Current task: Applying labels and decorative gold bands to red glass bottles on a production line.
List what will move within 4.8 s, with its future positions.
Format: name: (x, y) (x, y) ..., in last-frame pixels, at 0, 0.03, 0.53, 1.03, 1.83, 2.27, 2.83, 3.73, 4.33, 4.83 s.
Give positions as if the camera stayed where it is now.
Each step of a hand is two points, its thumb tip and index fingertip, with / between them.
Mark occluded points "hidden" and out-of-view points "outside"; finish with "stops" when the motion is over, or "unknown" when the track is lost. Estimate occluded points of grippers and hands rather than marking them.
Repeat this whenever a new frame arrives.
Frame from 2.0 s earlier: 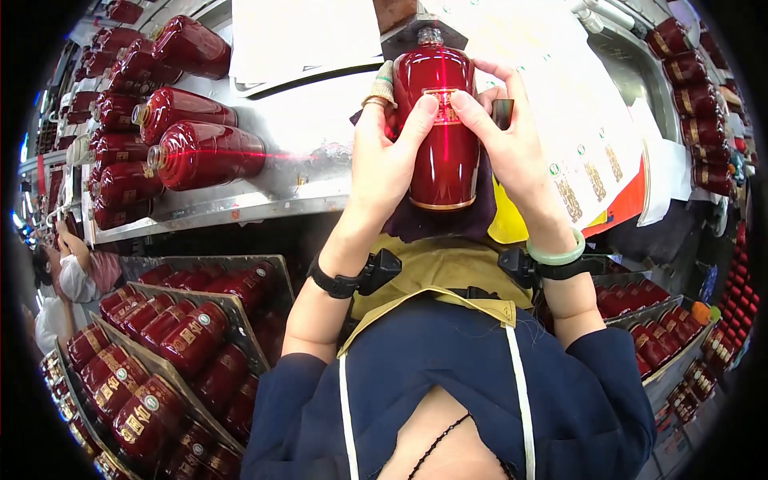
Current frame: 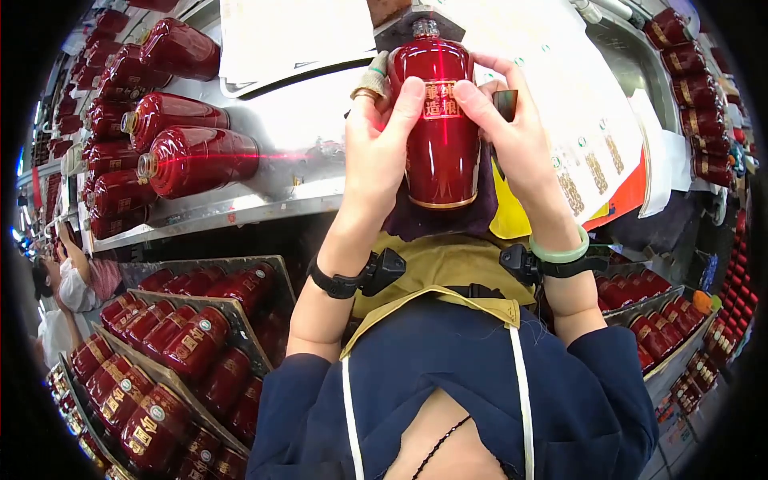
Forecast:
dark green scraper card: (504, 106) (504, 106) (503, 106) (501, 129) (476, 167) (476, 167) (501, 100) (466, 51) (416, 58) (478, 110)
left hand: (420, 80)/(401, 57) (420, 81)/(401, 57) (417, 83)/(405, 59) (424, 99)/(400, 63) (420, 101)/(404, 67) (406, 98)/(394, 66) (410, 95)/(395, 61) (434, 113)/(391, 63) (310, 93)/(343, 68) (381, 73)/(394, 54)
right hand: (452, 94)/(467, 63) (453, 93)/(467, 63) (449, 95)/(468, 62) (493, 90)/(486, 68) (473, 144)/(474, 123) (479, 138)/(478, 121) (460, 96)/(464, 89) (483, 66)/(443, 43) (437, 53)/(418, 38) (482, 101)/(482, 77)

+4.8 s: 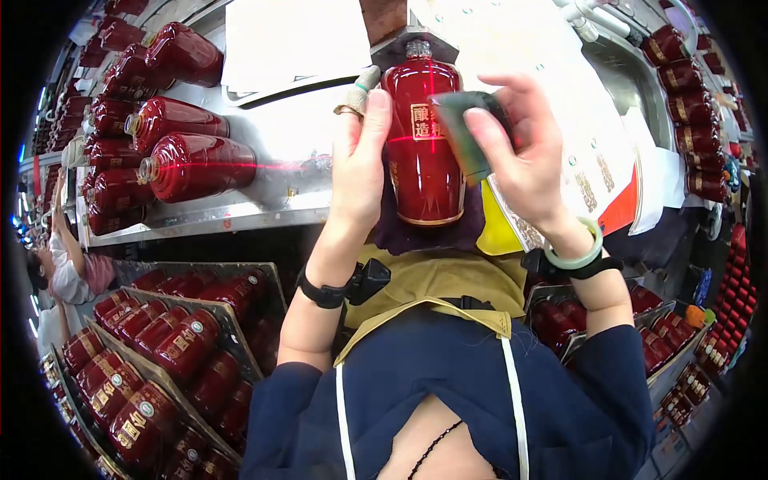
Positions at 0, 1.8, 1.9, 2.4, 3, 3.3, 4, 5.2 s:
dark green scraper card: (468, 130) (489, 103) (488, 98) (503, 96) (512, 80) (478, 86) (493, 118) (447, 74)
left hand: (375, 91)/(389, 72) (409, 93)/(388, 62) (409, 93)/(389, 62) (368, 117)/(370, 83) (445, 208)/(389, 133) (445, 208)/(386, 130) (439, 212)/(387, 132) (370, 172)/(375, 111)
right hand: (472, 121)/(473, 97) (439, 106)/(457, 91) (439, 99)/(457, 89) (501, 72)/(497, 43) (529, 90)/(518, 66) (508, 102)/(487, 85) (434, 127)/(462, 95) (464, 69)/(450, 43)

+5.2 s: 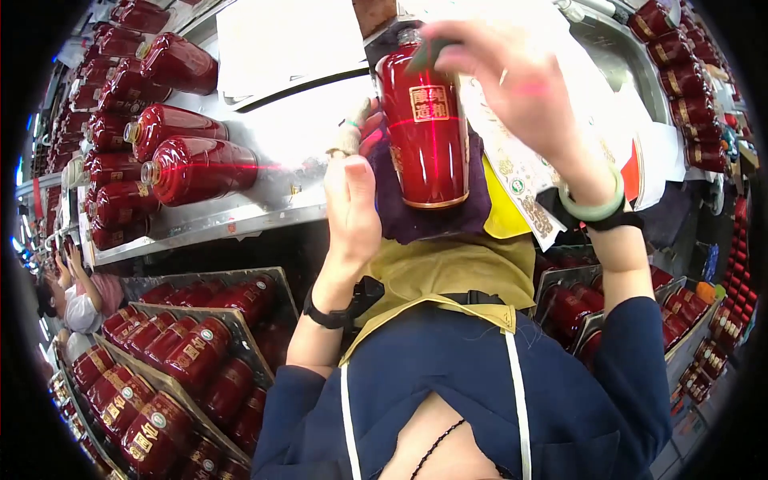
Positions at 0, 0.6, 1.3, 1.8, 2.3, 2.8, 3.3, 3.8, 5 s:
red glass bottle with gold label: (425, 126) (436, 126) (451, 127) (461, 127) (474, 127) (485, 127) (502, 125) (551, 164) (676, 431)
dark green scraper card: (430, 55) (493, 94) (511, 112) (516, 106) (527, 106) (550, 81) (543, 38) (623, 118) hidden
left hand: (363, 157)/(365, 102) (439, 105)/(393, 66) (441, 115)/(420, 79) (448, 115)/(428, 79) (458, 118)/(436, 81) (426, 119)/(414, 91) (467, 114)/(457, 118) (561, 208)/(535, 129) (624, 240)/(653, 176)
right hand: (446, 49)/(429, 25) (454, 97)/(464, 76) (464, 120)/(482, 96) (467, 101)/(488, 97) (484, 108)/(501, 100) (532, 66)/(530, 45) (542, 47)/(533, 26) (586, 108)/(584, 94) unknown

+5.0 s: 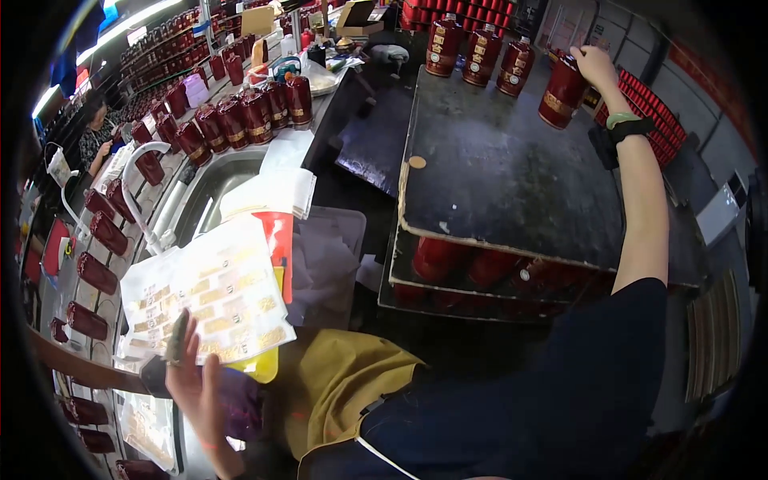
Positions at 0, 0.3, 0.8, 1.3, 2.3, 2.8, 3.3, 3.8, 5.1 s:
red glass bottle with gold label: (563, 92) (559, 123) (568, 145) (564, 133) (540, 120) (540, 120) (540, 120) (540, 120) hidden
left hand: (209, 354)/(179, 315) (170, 416)/(149, 387) (184, 415)/(167, 386) (188, 425)/(173, 400) (201, 442)/(184, 423) (180, 458)/(161, 444) unknown
right hand: (569, 47)/(578, 53) (567, 76)/(576, 80) (571, 107)/(611, 104) (548, 126)/(567, 115) (575, 119)/(575, 122) outside unknown

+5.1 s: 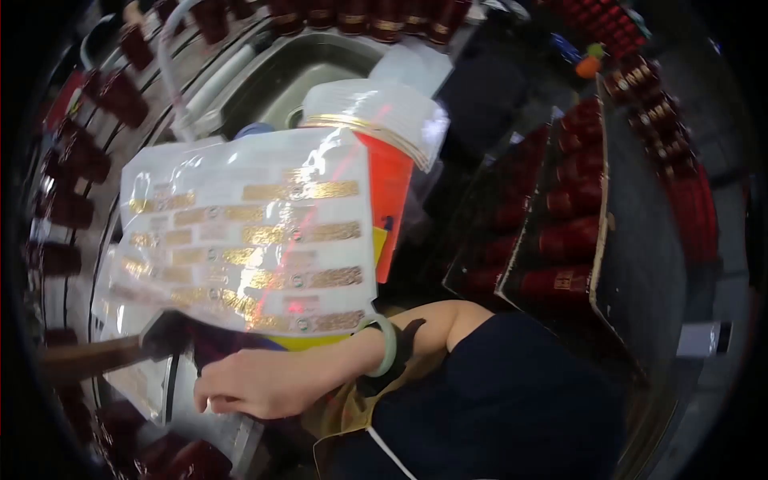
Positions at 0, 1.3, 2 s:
left hand: (188, 442)/(172, 418) (245, 362)/(190, 366) (176, 338)/(147, 338)
right hand: (219, 418)/(213, 410) (230, 332)/(210, 310) (227, 345)/(208, 310)

